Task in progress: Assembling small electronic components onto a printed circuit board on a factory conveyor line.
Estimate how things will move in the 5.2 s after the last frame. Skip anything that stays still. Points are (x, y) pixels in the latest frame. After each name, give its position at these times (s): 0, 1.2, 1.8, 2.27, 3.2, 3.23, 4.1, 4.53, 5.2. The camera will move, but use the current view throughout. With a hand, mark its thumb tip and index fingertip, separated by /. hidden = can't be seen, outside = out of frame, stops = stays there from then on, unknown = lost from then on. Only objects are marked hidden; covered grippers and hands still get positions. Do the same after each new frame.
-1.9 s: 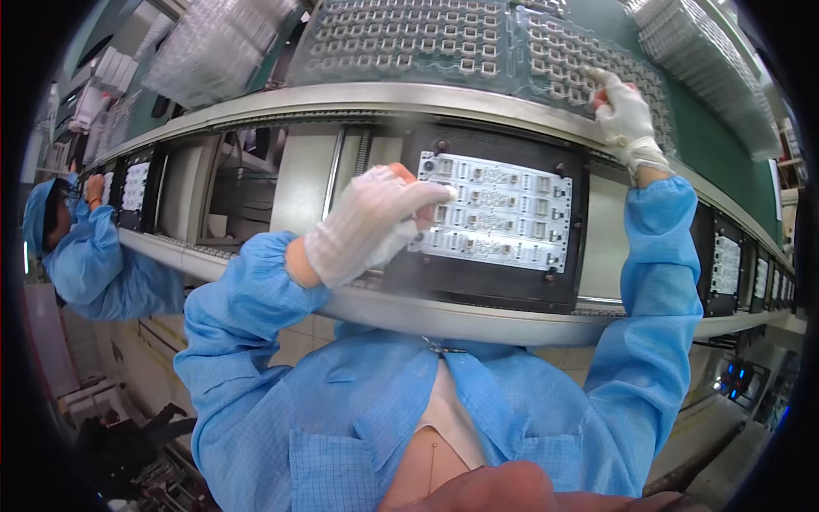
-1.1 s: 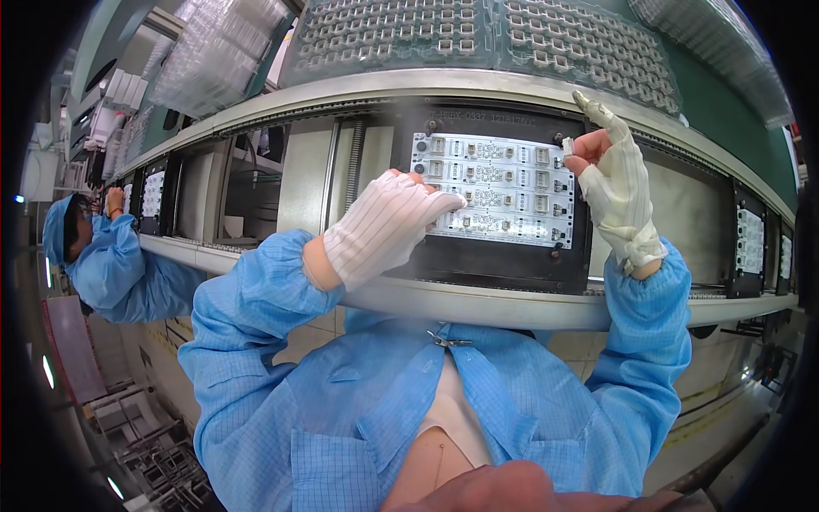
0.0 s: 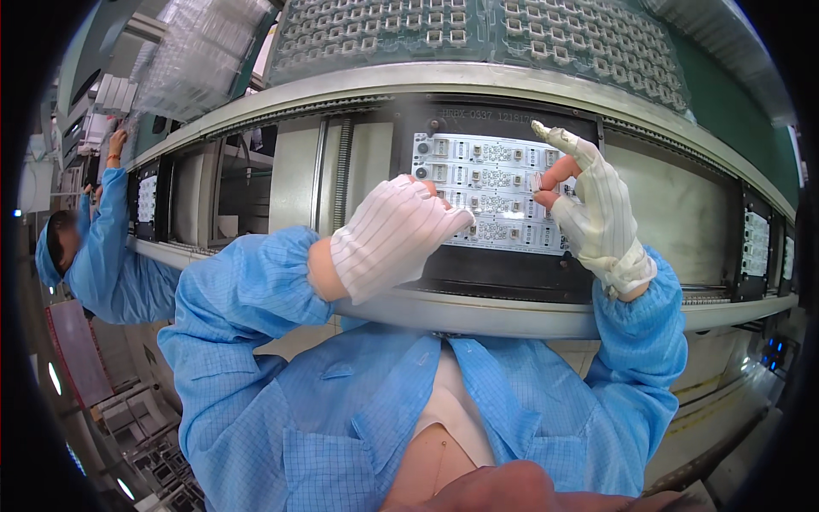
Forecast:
small metal connector: (536, 183) hidden hidden (491, 232) stops
left hand: (435, 229)/(460, 217) (388, 228)/(412, 224) (386, 238)/(417, 231) (371, 225)/(377, 225) (413, 174)/(429, 157) (415, 178)/(430, 162) (422, 218)/(438, 208) (419, 207)/(433, 199) (379, 163)/(401, 155)
right hand: (551, 197)/(544, 129) (581, 242)/(548, 194) (575, 244)/(537, 209) (594, 219)/(577, 182) (505, 185)/(488, 162) (503, 185)/(488, 163) (530, 241)/(501, 209) (554, 164)/(517, 132) (524, 97)/(473, 65)

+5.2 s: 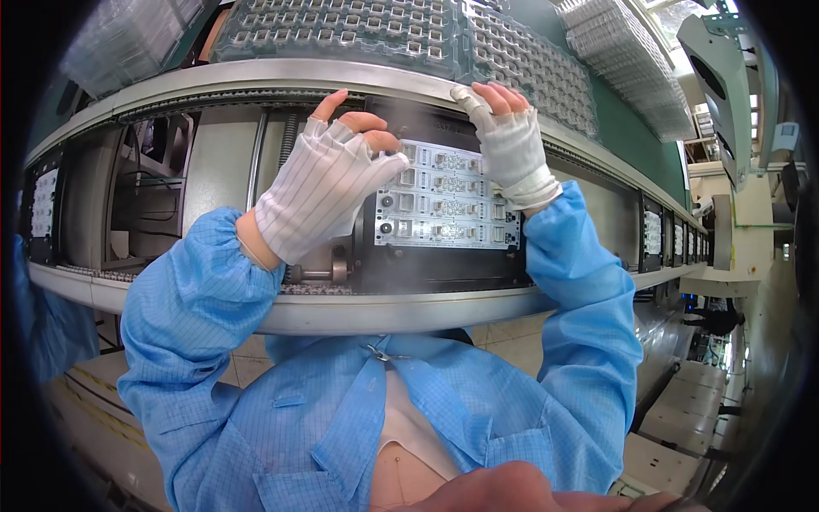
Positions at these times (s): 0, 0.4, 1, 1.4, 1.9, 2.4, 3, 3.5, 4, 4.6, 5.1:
black carrier with white circuit board: (448, 196) (449, 196) (486, 200) stops
left hand: (363, 167)/(396, 161) (345, 163)/(376, 134) (365, 179)/(393, 153) (364, 171)/(393, 151) (374, 178)/(398, 160) (430, 194)/(424, 179) (425, 192)/(454, 173) (433, 195)/(482, 178) (447, 233)/(489, 202) (101, 200)/(97, 196) (78, 237)/(78, 242)
right hand: (489, 120)/(460, 85) (500, 143)/(486, 100) (436, 155)/(406, 121) (449, 107)/(423, 70) (445, 76)/(425, 45) (537, 151)/(541, 105) (553, 205)/(566, 182) (561, 206)/(575, 181) (558, 221)/(570, 184) (620, 227)/(628, 205) (608, 164)/(615, 138)

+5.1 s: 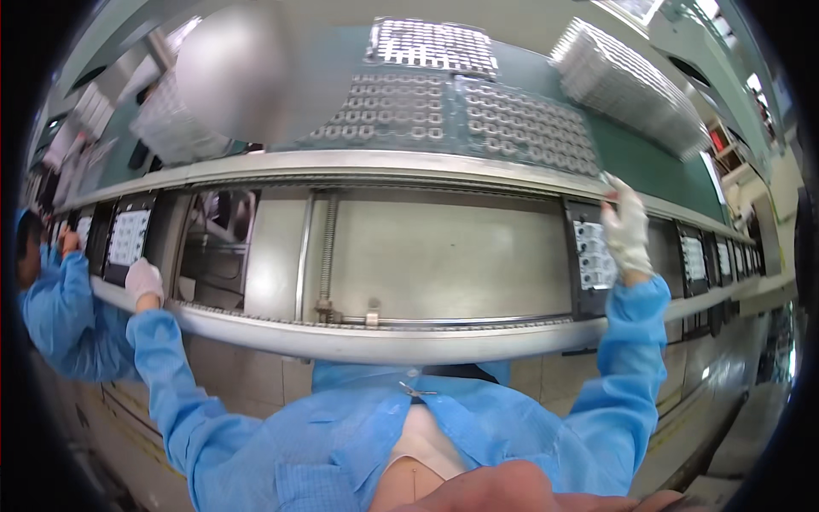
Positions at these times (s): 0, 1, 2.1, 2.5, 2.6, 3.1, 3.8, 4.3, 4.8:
black carrier with white circuit board: (128, 238) (266, 244) (401, 248) stops
small metal connector: hidden hidden (482, 199) (476, 203) (475, 204) (468, 210) hidden hidden (454, 212)
left hand: (150, 264)/(149, 269) (347, 326)/(344, 301) (288, 125)/(302, 109) (345, 207)/(365, 189) (349, 211)/(368, 194) (346, 214)/(370, 199) (371, 216)/(380, 207) (363, 216)/(388, 201) (360, 215)/(392, 197)
right hand: (613, 202)/(613, 175) (564, 154)/(556, 130) (485, 207)/(490, 181) (479, 212)/(484, 185) (477, 214)/(482, 187) (472, 219)/(471, 188) (470, 229)/(464, 202) (466, 220)/(459, 190) (466, 223)/(457, 195)

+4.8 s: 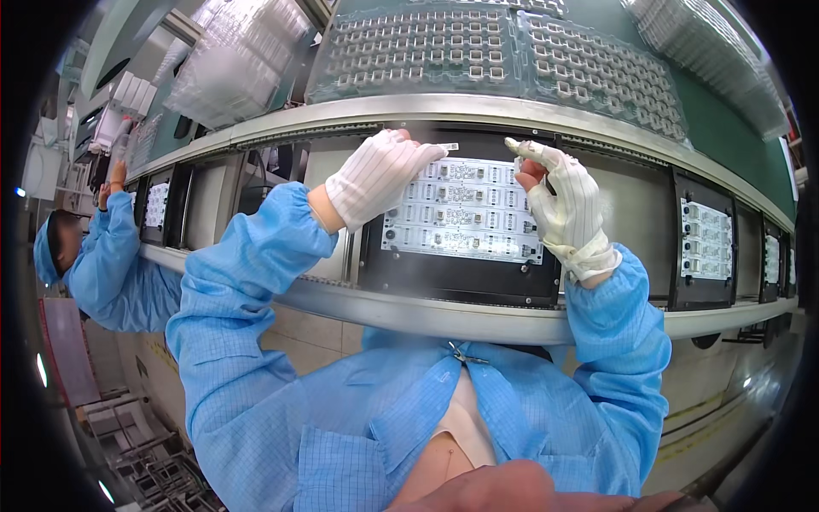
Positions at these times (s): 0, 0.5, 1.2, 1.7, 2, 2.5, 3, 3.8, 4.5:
small metal connector: hidden hidden hidden hidden hidden hidden (552, 82) (541, 149) (560, 171)
left hand: (410, 167)/(445, 146) (391, 143)/(403, 120) (383, 153)/(402, 135) (379, 162)/(398, 142) (390, 117)/(404, 93) (458, 72)/(476, 60) (412, 183)/(432, 166) (421, 186)/(442, 172) (462, 186)/(464, 180)
right hand: (532, 179)/(521, 145) (544, 181)/(517, 142) (538, 176)/(512, 157) (535, 179)/(500, 153) (530, 188)/(500, 157) (581, 94)/(566, 67) (561, 90)/(543, 62) (555, 159)/(545, 126) (574, 182)/(561, 140)

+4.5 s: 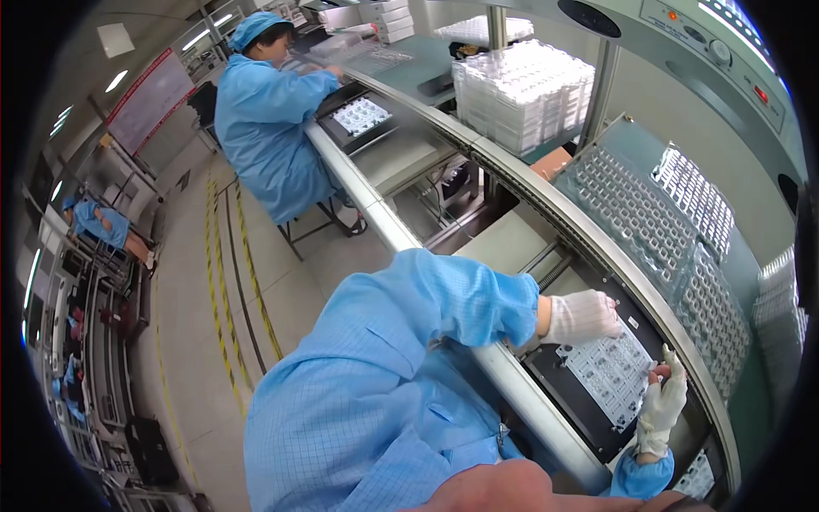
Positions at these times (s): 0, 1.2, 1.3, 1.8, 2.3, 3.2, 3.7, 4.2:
small metal connector: (653, 370) hidden hidden hidden (649, 401) stops
small metal connector: hidden hidden hidden hidden hidden (692, 349) (686, 380) (661, 346)
left hand: (601, 333)/(605, 331) (603, 323)/(624, 323) (601, 324)/(622, 324) (595, 319)/(622, 318) (663, 282)/(677, 279) (600, 366)/(620, 367) (599, 367)/(624, 368) (567, 325)/(592, 325)
right hand: (654, 383)/(670, 351) (650, 407)/(654, 382) (651, 409)/(654, 382) (647, 408)/(647, 381) (685, 386)/(696, 360) (691, 358)/(700, 335) (683, 387)/(696, 378) (657, 353)/(671, 348)

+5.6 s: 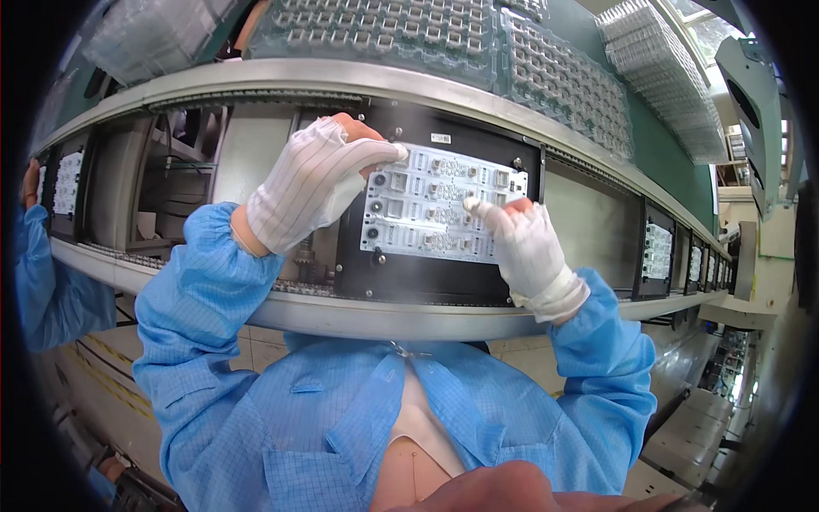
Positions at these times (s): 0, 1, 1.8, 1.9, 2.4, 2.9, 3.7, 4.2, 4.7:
small metal connector: hidden hidden (528, 71) (531, 75) (551, 162) (536, 155) (541, 156) (549, 168) (545, 182)
left hand: (361, 165)/(393, 146) (429, 40)/(462, 27) (378, 221)/(401, 199) (376, 227)/(397, 206) (396, 239)/(416, 218) (395, 243)/(414, 222) (393, 245)/(411, 225) (393, 244)/(411, 226) (393, 228)/(417, 205)
right hand: (502, 233)/(475, 201) (534, 82)/(517, 56) (537, 78)/(525, 55) (539, 80)/(529, 56) (554, 169)/(562, 146) (540, 163)/(546, 143) (543, 166)/(553, 143) (553, 177)/(569, 149) (546, 193)/(565, 159)

